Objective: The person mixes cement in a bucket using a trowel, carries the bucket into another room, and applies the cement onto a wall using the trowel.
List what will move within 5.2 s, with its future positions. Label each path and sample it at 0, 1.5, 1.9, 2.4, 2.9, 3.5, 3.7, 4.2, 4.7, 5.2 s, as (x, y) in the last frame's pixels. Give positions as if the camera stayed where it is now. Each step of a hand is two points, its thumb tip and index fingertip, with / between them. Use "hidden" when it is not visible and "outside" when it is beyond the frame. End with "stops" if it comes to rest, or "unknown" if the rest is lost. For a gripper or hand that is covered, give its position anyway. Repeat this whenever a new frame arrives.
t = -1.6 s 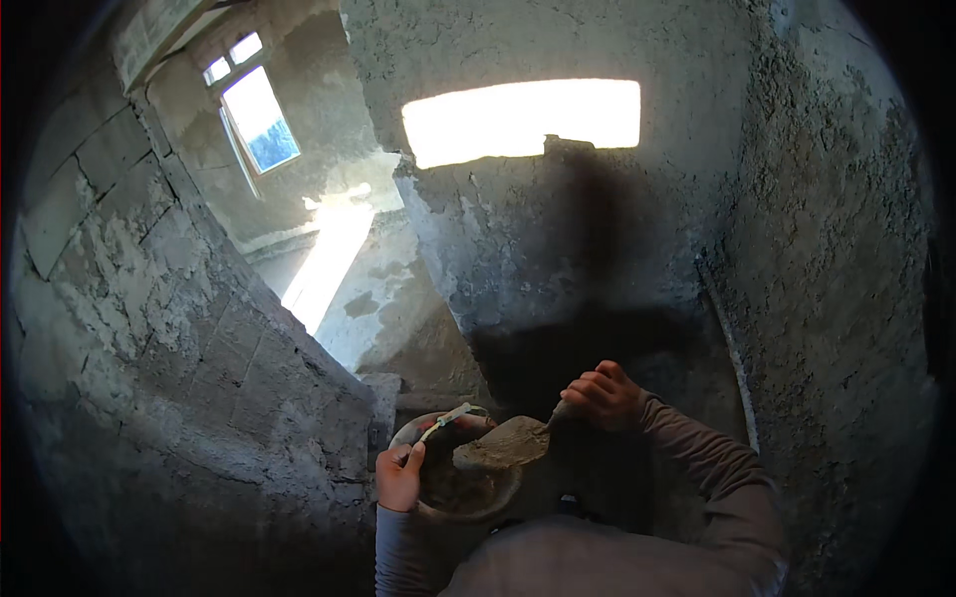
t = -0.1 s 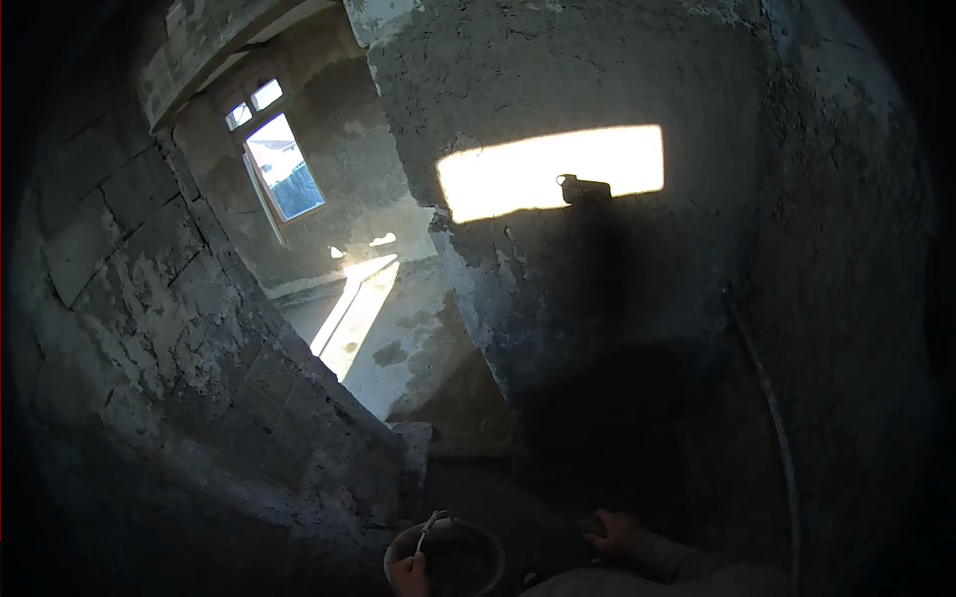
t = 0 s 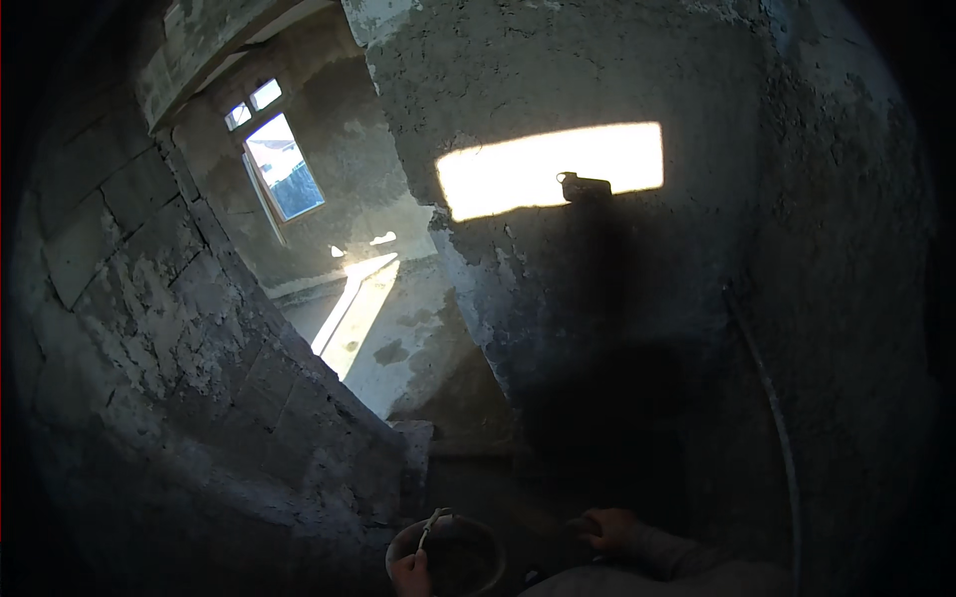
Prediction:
round cement bucket with yellow handle: (445, 558) (466, 564) (469, 568) (445, 558) (430, 568) (486, 531) (519, 500) (577, 475) (575, 457) (535, 501)
trowel with wooden handle: (560, 519) (497, 126) (488, 124) (604, 314) (613, 473) (548, 512) (532, 491) (591, 490) (635, 424) (666, 385)
left hand: (418, 551)/(420, 570) (428, 564)/(437, 582) (427, 563)/(438, 578) (411, 557)/(417, 571) (405, 578)/(401, 576) (462, 524)/(462, 543) (500, 492)/(494, 512) (557, 457)/(544, 477) (549, 444)/(544, 470) (511, 487)/(501, 514)
right hand: (584, 534)/(591, 517) (555, 110)/(549, 91) (583, 108)/(575, 86) (585, 302)/(585, 288) (621, 498)/(629, 504) (594, 502)/(585, 489) (564, 495)/(559, 492) (626, 504)/(610, 485) (696, 408)/(690, 397) (699, 321)/(698, 310)

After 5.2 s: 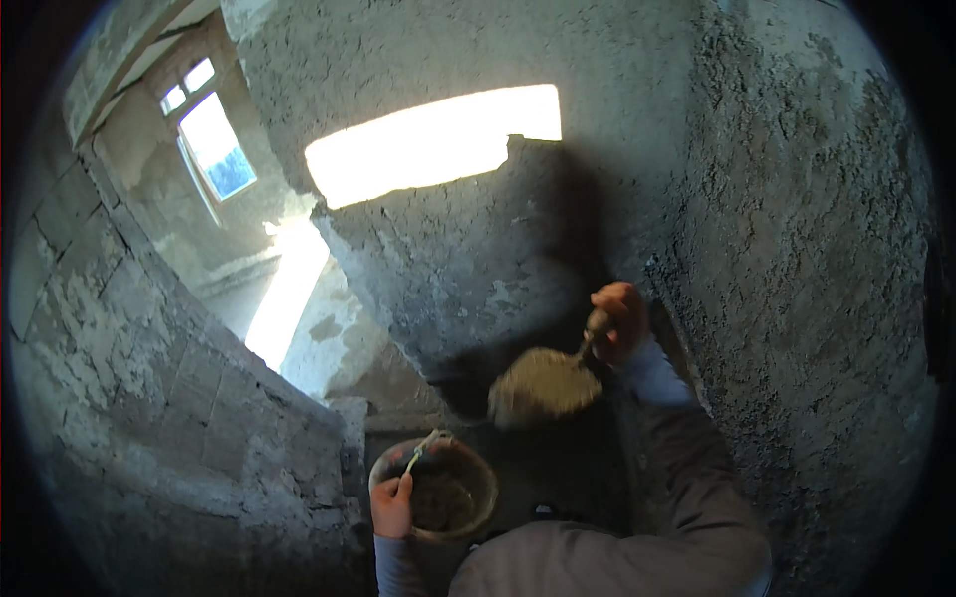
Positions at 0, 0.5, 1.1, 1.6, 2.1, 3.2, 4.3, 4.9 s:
round cement bucket with yellow handle: (433, 488) (417, 515) (431, 486) (443, 488) (419, 486) (444, 479) (473, 453) (431, 482)
trowel with wooden handle: (554, 379) (511, 457) (440, 483) (468, 502) (504, 446) (498, 476) (488, 476) (510, 425)
left hand: (408, 474)/(401, 500) (382, 501)/(384, 522) (405, 469)/(399, 488) (414, 466)/(402, 485) (394, 467)/(396, 492) (414, 468)/(406, 492) (458, 438)/(446, 467) (397, 467)/(401, 494)
right hand: (596, 309)/(595, 297) (540, 490)/(549, 479) (469, 496)/(469, 492) (522, 504)/(509, 484) (588, 409)/(591, 395) (556, 483)/(545, 461) (546, 465)/(528, 457) (582, 389)/(589, 362)

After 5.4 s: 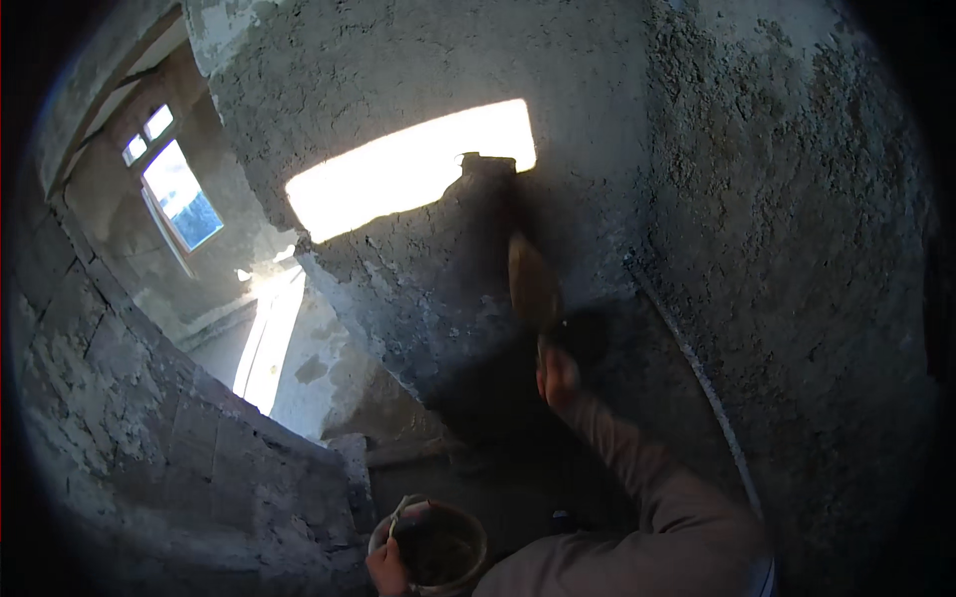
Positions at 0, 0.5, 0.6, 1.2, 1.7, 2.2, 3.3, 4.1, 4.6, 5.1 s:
round cement bucket with yellow handle: (429, 546) (419, 556) (419, 546) (434, 539) (456, 533) (420, 550) (376, 583) (460, 551) (456, 529) (469, 516)
trowel with wooden handle: (535, 296) (544, 466) (531, 471) (421, 463) (439, 444) (336, 519) (453, 538) (538, 493) (523, 425) (554, 400)
left hand: (391, 537)/(402, 556) (393, 546)/(397, 564) (394, 539)/(399, 558) (410, 547)/(419, 556) (451, 540)/(446, 542) (413, 579)/(400, 583) outside (430, 586)/(425, 578) (380, 495)/(405, 508) (357, 454)/(419, 484)
right hand: (548, 352)/(538, 356) (573, 501)/(588, 486) (566, 503)/(581, 485) (432, 534)/(439, 529) (444, 506)/(449, 499) (361, 572)/(366, 572) (482, 570)/(481, 574) (518, 551)/(526, 544) (522, 522)/(533, 499) (548, 496)/(562, 473)

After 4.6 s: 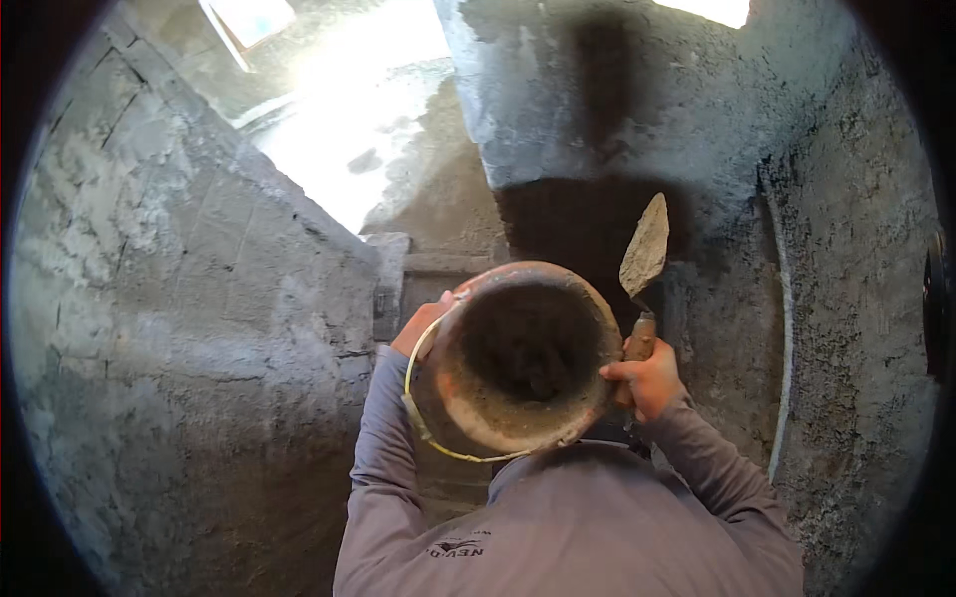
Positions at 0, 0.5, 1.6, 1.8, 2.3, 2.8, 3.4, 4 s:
round cement bucket with yellow handle: (523, 358) (554, 346) (556, 350) (550, 370) (553, 380) (499, 381) (523, 380) (569, 364)
trowel with wooden handle: (644, 261) (685, 248) (661, 235) (663, 259) (661, 266) (694, 268) (592, 361) (577, 388)
left hand: (440, 297)/(462, 318) (440, 237)/(496, 293) (459, 250)/(483, 289) (441, 258)/(482, 291) (435, 300)/(477, 290) (415, 288)/(451, 297) (500, 254)/(539, 294) (559, 231)/(581, 279)
right hand: (606, 371)/(623, 349) (646, 351)/(663, 331) (638, 343)/(647, 323) (640, 380)/(656, 352) (639, 393)/(643, 364) (675, 337)/(695, 333) (685, 393)/(695, 359) (650, 371)/(639, 354)

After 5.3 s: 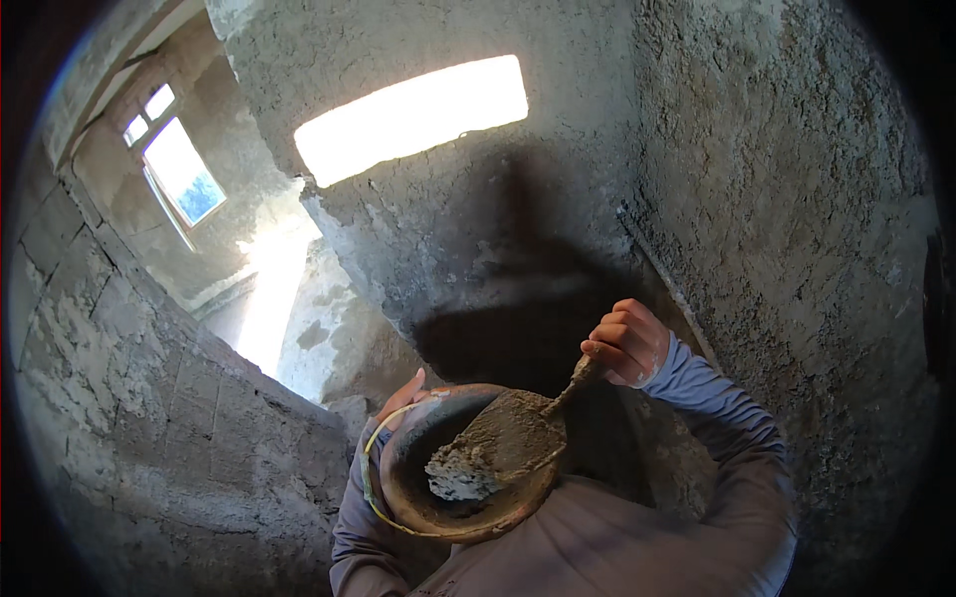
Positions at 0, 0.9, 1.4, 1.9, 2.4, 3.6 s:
round cement bucket with yellow handle: (469, 463) (464, 467) (475, 467) (496, 457) (493, 460) (492, 447)
trowel with wooden handle: (515, 434) (581, 275) (576, 375) (531, 418) (501, 472) (630, 395)
left hand: (419, 372)/(459, 397) (403, 386)/(441, 399) (422, 388)/(458, 403) (457, 363)/(482, 387) (452, 355)/(478, 370) (446, 366)/(476, 382)
right hand: (590, 352)/(580, 341) (567, 259)/(566, 240) (594, 414)/(600, 407) (570, 374)/(560, 375) (536, 434)/(529, 432) (590, 324)/(607, 278)

